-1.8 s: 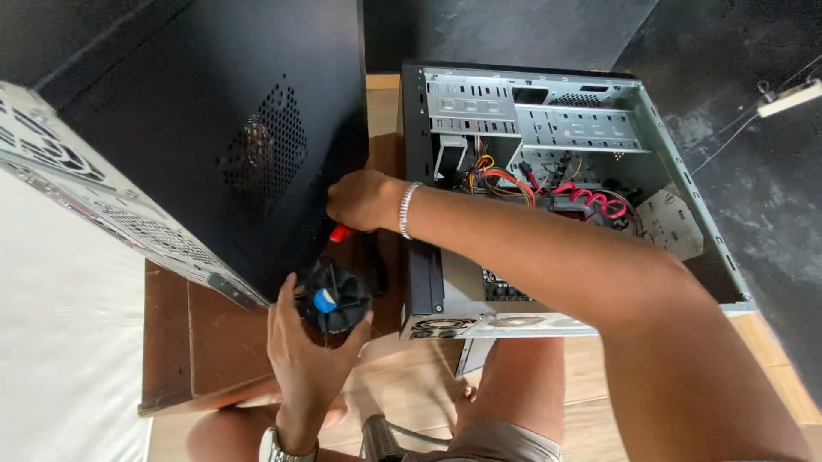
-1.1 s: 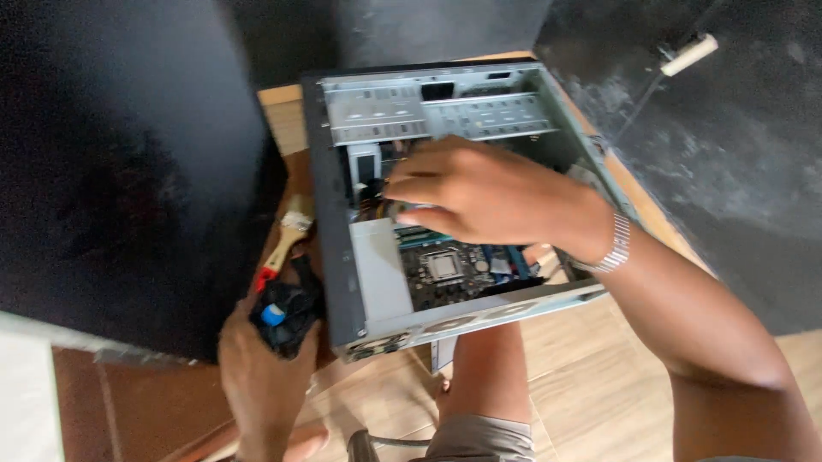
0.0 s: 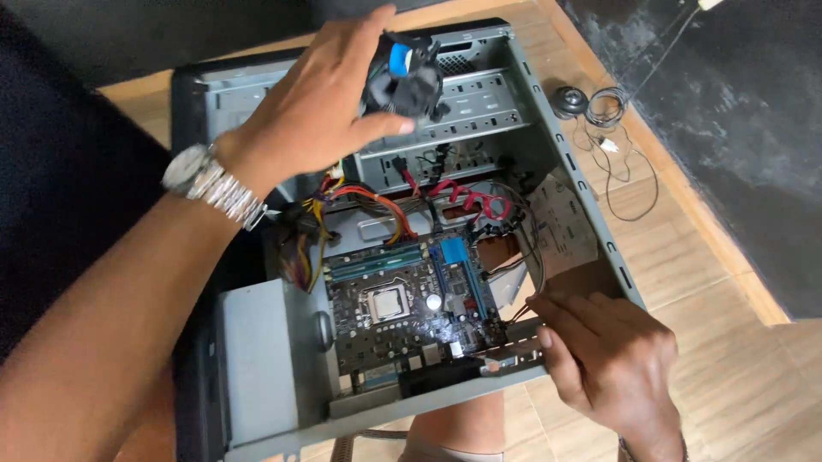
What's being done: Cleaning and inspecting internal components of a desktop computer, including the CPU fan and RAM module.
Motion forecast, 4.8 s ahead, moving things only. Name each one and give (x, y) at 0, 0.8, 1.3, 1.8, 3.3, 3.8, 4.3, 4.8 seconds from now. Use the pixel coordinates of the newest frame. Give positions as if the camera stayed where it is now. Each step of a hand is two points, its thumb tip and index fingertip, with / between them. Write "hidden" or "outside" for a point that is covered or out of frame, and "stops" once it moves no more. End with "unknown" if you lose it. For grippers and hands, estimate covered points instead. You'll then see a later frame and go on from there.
green, white and red ribbon cable: (529, 246) (529, 246) hidden hidden (508, 209) (491, 174) (476, 143) (447, 135)
right hand: (543, 331)/(530, 305) (541, 328)/(541, 333) (507, 263)/(493, 267) (502, 260)/(507, 272) (493, 197)/(492, 180) (503, 214)/(480, 194) (486, 156)/(489, 175) (459, 173)/(443, 183)

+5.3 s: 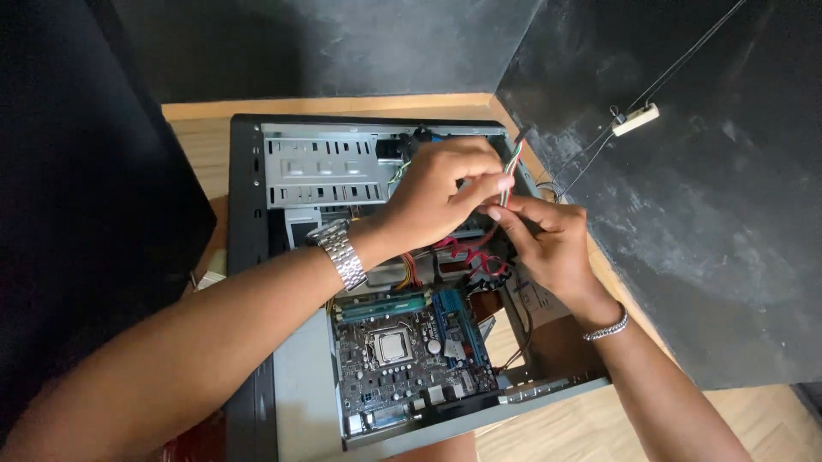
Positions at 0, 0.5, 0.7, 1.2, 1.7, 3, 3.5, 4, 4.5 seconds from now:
green, white and red ribbon cable: (509, 177) (479, 170) (482, 162) (472, 163) (446, 176) (457, 159) (449, 221) (462, 222) (445, 236)
orange, blue and white ribbon cable: (525, 327) (525, 327) (525, 327) (525, 327) hidden (523, 201) (483, 234) (479, 139) (432, 126)
left hand: (508, 177)/(505, 193) (480, 143)/(485, 163) (483, 145)/(488, 161) (473, 141)/(473, 160) (447, 150)/(437, 160) (466, 124)/(480, 130) (494, 167)/(495, 153) (492, 176)/(492, 178) (477, 166)/(469, 162)
right hand: (490, 208)/(488, 207) (470, 244)/(455, 236) (469, 236)/(455, 230) (464, 241)/(461, 236) (495, 342)/(505, 337) (522, 172)/(512, 184) (466, 193)/(466, 189) (474, 190)/(469, 225) (459, 210)/(442, 214)

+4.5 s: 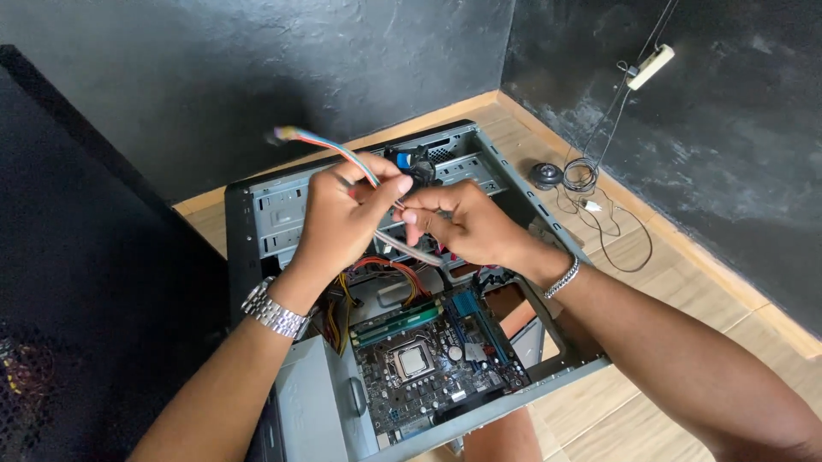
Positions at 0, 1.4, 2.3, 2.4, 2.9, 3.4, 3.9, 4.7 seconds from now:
green, white and red ribbon cable: (396, 244) (411, 255) (411, 244) (412, 250) (417, 257) hidden hidden (430, 253)
orange, blue and white ribbon cable: (344, 151) (422, 195) (472, 264) (471, 265) (458, 272) hidden hidden (483, 280)
left hand: (404, 173)/(399, 171) (423, 224)/(422, 242) (407, 195)/(405, 162) (408, 195)/(406, 167) (443, 278)/(417, 249) (418, 286)/(416, 291) (427, 276)/(429, 273) (419, 258)/(423, 261)
right hand: (404, 217)/(392, 224) (405, 199)/(407, 203) (419, 233)/(417, 252) (422, 227)/(410, 248) (460, 268)/(456, 272) (443, 259)/(455, 265) (431, 260)/(422, 244) (438, 246)/(442, 242)

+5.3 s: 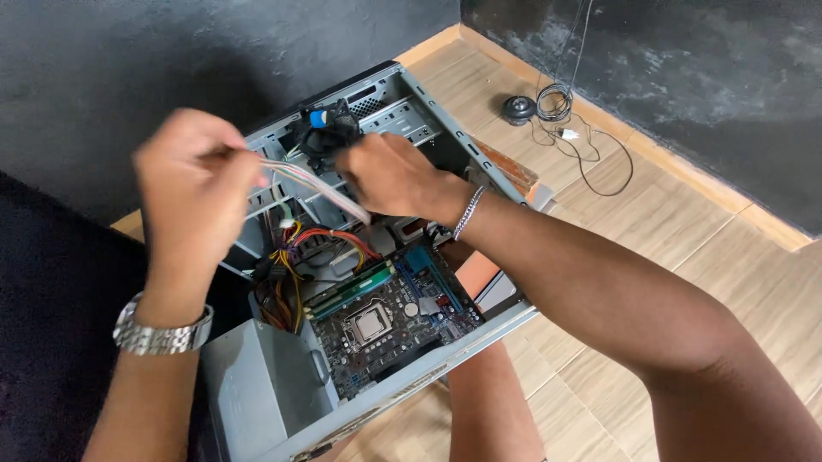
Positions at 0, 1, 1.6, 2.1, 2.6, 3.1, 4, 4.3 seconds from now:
green, white and red ribbon cable: (302, 177) (294, 156) (259, 141) (273, 145) (261, 136) (279, 154) (241, 143) (240, 156)
orange, blue and white ribbon cable: hidden hidden (267, 196) (278, 204) (267, 205) (282, 227) (275, 221) (277, 221)
left hand: (247, 162)/(244, 149) (275, 142)/(280, 141) (213, 115)/(250, 110) (253, 126)/(276, 143) (241, 122)/(267, 149) (269, 145)/(277, 164) (254, 137)/(257, 150) (246, 136)/(255, 160)
right hand: (362, 181)/(347, 175) (299, 136)/(291, 156) (289, 164)/(282, 179) (301, 160)/(306, 189) (288, 147)/(300, 181) (299, 153)/(306, 179) (289, 168)/(294, 190) (285, 167)/(296, 195)

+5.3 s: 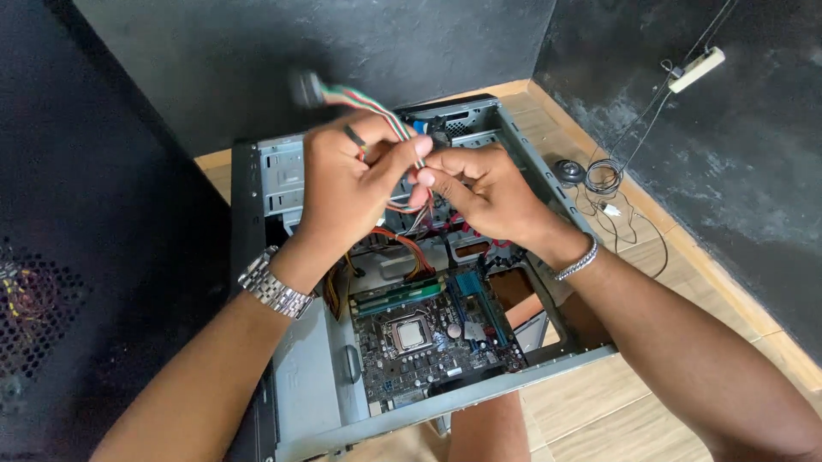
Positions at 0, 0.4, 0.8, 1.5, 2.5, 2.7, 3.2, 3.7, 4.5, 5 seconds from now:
green, white and red ribbon cable: (383, 113) (426, 209) (401, 171) (361, 106) (420, 190) (431, 192) (435, 199) (364, 132) (263, 35) (273, 87)
orange, blue and white ribbon cable: (401, 207) (401, 210) (386, 207) (388, 215) (388, 213) (392, 214) (394, 225) (389, 204) (387, 154) (388, 124)
left hand: (417, 140)/(414, 157) (417, 146)/(417, 156) (393, 121)/(398, 135) (411, 137)/(398, 153) (398, 137)/(392, 155) (393, 133)/(389, 153) (405, 139)/(392, 151) (363, 97)/(378, 141) (351, 86)/(366, 109) (380, 104)/(381, 105)
right hand: (420, 171)/(411, 191) (416, 167)/(410, 192) (411, 182)/(399, 193) (401, 179)/(397, 198) (406, 193)/(397, 204) (406, 188)/(400, 201) (428, 192)/(407, 176) (404, 206)/(388, 186) (421, 169)/(402, 173) (423, 163)/(413, 189)

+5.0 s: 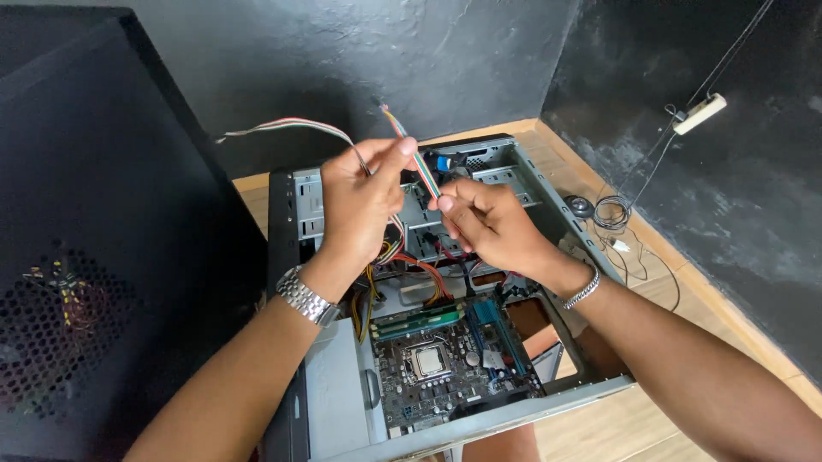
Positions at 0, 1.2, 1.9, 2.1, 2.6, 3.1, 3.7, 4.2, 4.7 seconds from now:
green, white and red ribbon cable: (319, 126) (467, 199) (424, 263) (458, 227) (458, 273) (450, 276) (456, 261) (558, 154) (532, 196)
orange, blue and white ribbon cable: (417, 160) (471, 251) (455, 196) (453, 188) (456, 201) (453, 203) (448, 197) (507, 261) (516, 280)
left hand: (412, 143)/(410, 143) (447, 173)/(439, 168) (449, 177)/(453, 184) (451, 183)/(459, 175) (468, 209)/(473, 185) (468, 208)/(473, 185) (431, 163)/(448, 158) (511, 167)/(495, 158) (478, 218)/(471, 214)
right hand: (448, 195)/(438, 219) (454, 199)/(444, 204) (459, 202)/(443, 205) (465, 189)/(449, 190) (467, 195)/(458, 206) (465, 198)/(460, 210) (434, 230)/(434, 212) (498, 202)/(508, 216) (486, 230)/(529, 243)

